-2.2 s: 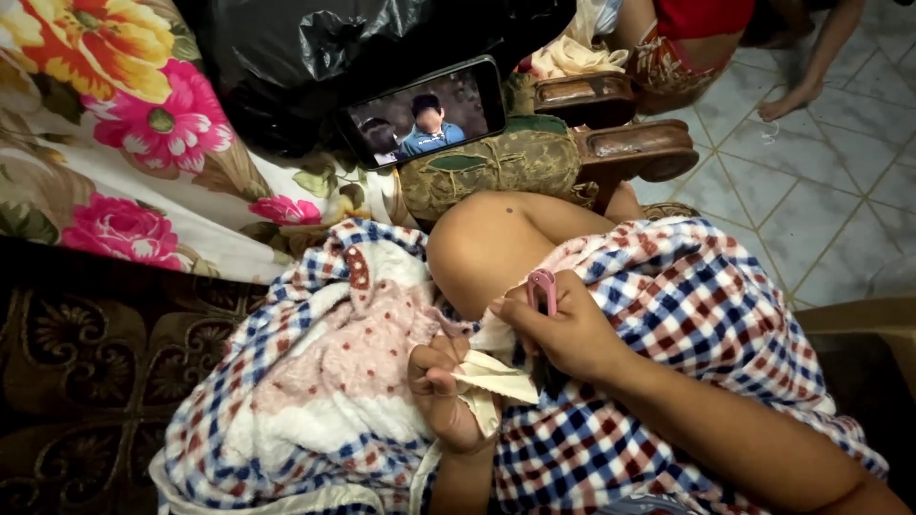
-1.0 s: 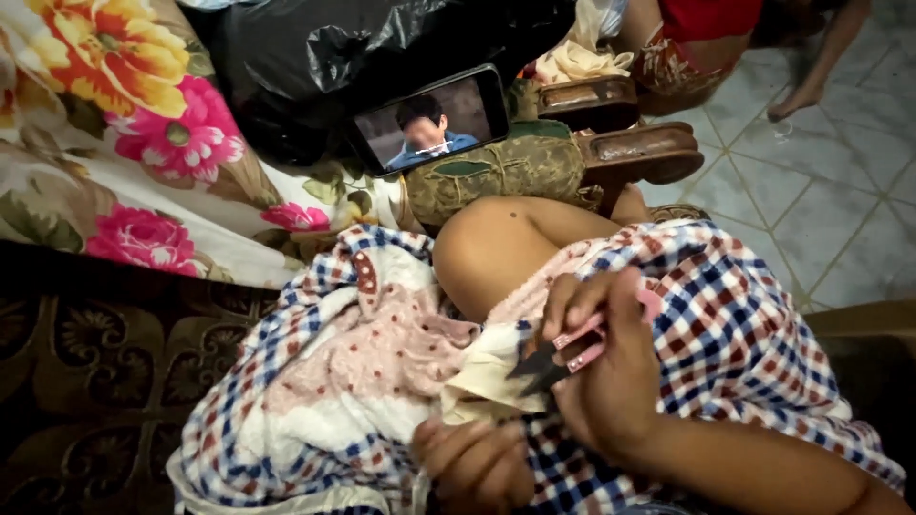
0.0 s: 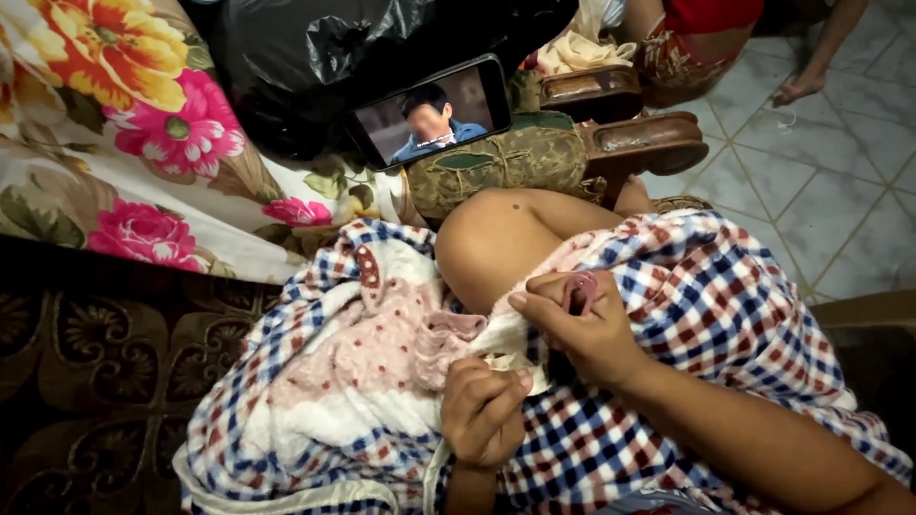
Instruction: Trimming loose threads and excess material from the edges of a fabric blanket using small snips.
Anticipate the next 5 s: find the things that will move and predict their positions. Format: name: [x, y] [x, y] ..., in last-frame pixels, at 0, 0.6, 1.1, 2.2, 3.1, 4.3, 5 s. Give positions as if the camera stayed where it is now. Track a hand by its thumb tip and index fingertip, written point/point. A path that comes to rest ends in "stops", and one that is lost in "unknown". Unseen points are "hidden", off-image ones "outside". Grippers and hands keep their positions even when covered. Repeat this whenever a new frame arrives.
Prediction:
pink-handled snips: [575, 303] [569, 306] [572, 298] [568, 299] [556, 302] [550, 303] [542, 305]
left hand: [521, 379]/[531, 380] [521, 377]/[530, 382] [517, 376]/[524, 382] [513, 378]/[515, 387] [513, 380]/[514, 386] [511, 386]/[512, 391] [510, 391]/[515, 393]
right hand: [522, 305]/[568, 339] [518, 310]/[571, 334] [523, 303]/[564, 335] [520, 294]/[558, 335] [508, 301]/[542, 340] [503, 303]/[533, 345] [498, 304]/[529, 346]

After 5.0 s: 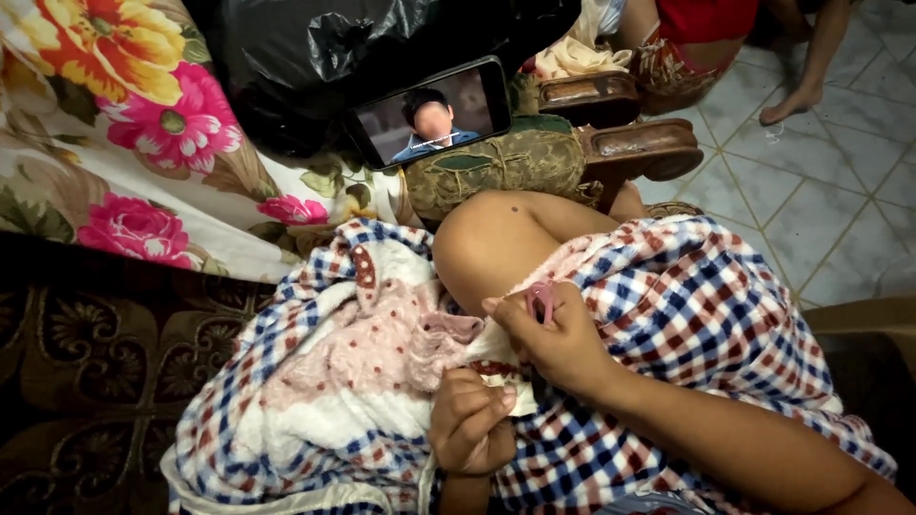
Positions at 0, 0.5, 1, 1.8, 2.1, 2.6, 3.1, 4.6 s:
pink-handled snips: [540, 310] [552, 305] [562, 324] [542, 329] [561, 304] [546, 305] [528, 315] [529, 321]
left hand: [507, 396]/[511, 398] [495, 391]/[497, 398] [498, 392]/[496, 395] [497, 394]/[498, 397] [492, 394]/[493, 396] [494, 395]/[493, 397] [487, 396]/[489, 398] [478, 403]/[480, 403]
right hand: [496, 309]/[526, 352] [503, 302]/[529, 348] [511, 312]/[538, 358] [496, 325]/[534, 364] [512, 299]/[541, 342] [499, 301]/[520, 344] [485, 319]/[504, 357] [486, 315]/[504, 362]

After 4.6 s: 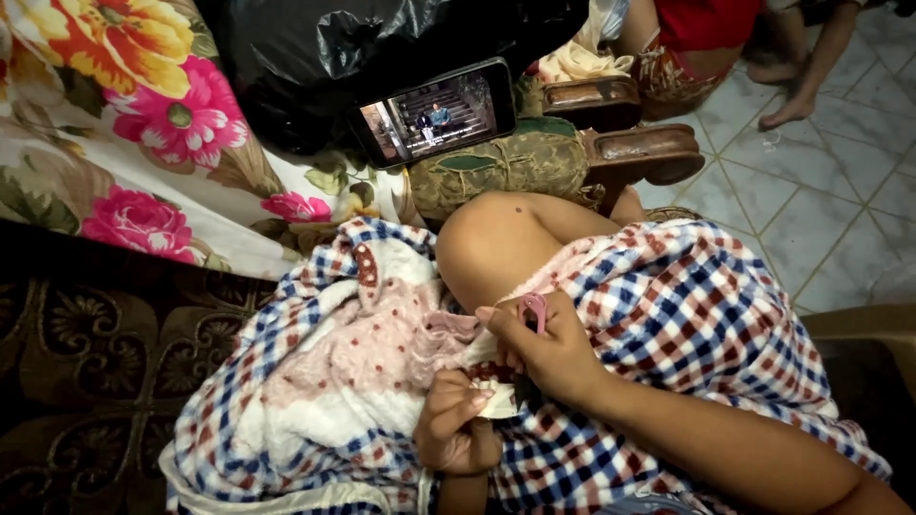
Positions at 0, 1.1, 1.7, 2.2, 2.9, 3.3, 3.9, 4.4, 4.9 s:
pink-handled snips: [531, 320] [526, 328] [520, 334] [549, 307] [761, 454] [746, 410] [726, 352] [709, 305] [719, 295]
plaid fleece blanket with cream trim: [530, 408] [531, 410] [529, 410] [533, 413] [580, 400] [612, 390] [603, 382] [643, 387] [645, 390]
left hand: [480, 403]/[482, 403] [479, 403]/[478, 402] [480, 403]/[479, 401] [479, 404]/[476, 403] [463, 404]/[455, 400] [595, 350]/[595, 343] [502, 403]/[500, 369] [629, 371]/[639, 358] [621, 381]/[638, 379]
right hand: [488, 315]/[506, 361] [487, 323]/[502, 369] [484, 337]/[501, 372] [517, 334]/[546, 350] [714, 423]/[693, 396] [859, 289]/[896, 304] [759, 375]/[747, 364] [737, 256]/[714, 294] [655, 293]/[697, 332]

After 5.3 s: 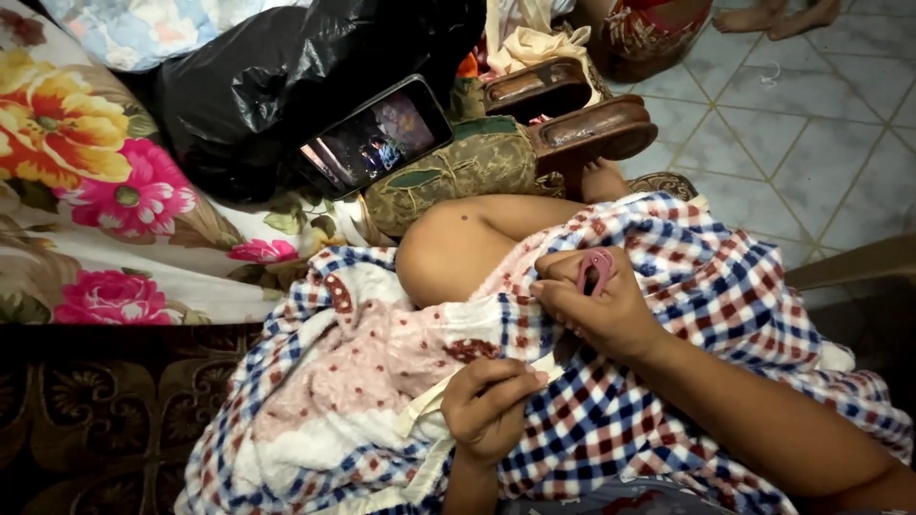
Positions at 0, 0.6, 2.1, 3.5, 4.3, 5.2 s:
pink-handled snips: [591, 282] [594, 285] [593, 286] [609, 304] [579, 298] [578, 297]
left hand: [540, 377]/[540, 378] [538, 377]/[535, 381] [514, 377]/[515, 385] [499, 380]/[499, 385] [492, 380]/[492, 385] [482, 378]/[478, 383]
right hand: [538, 293]/[588, 314] [537, 299]/[585, 320] [537, 303]/[583, 322] [558, 296]/[584, 335] [519, 297]/[563, 332] [519, 296]/[554, 332]

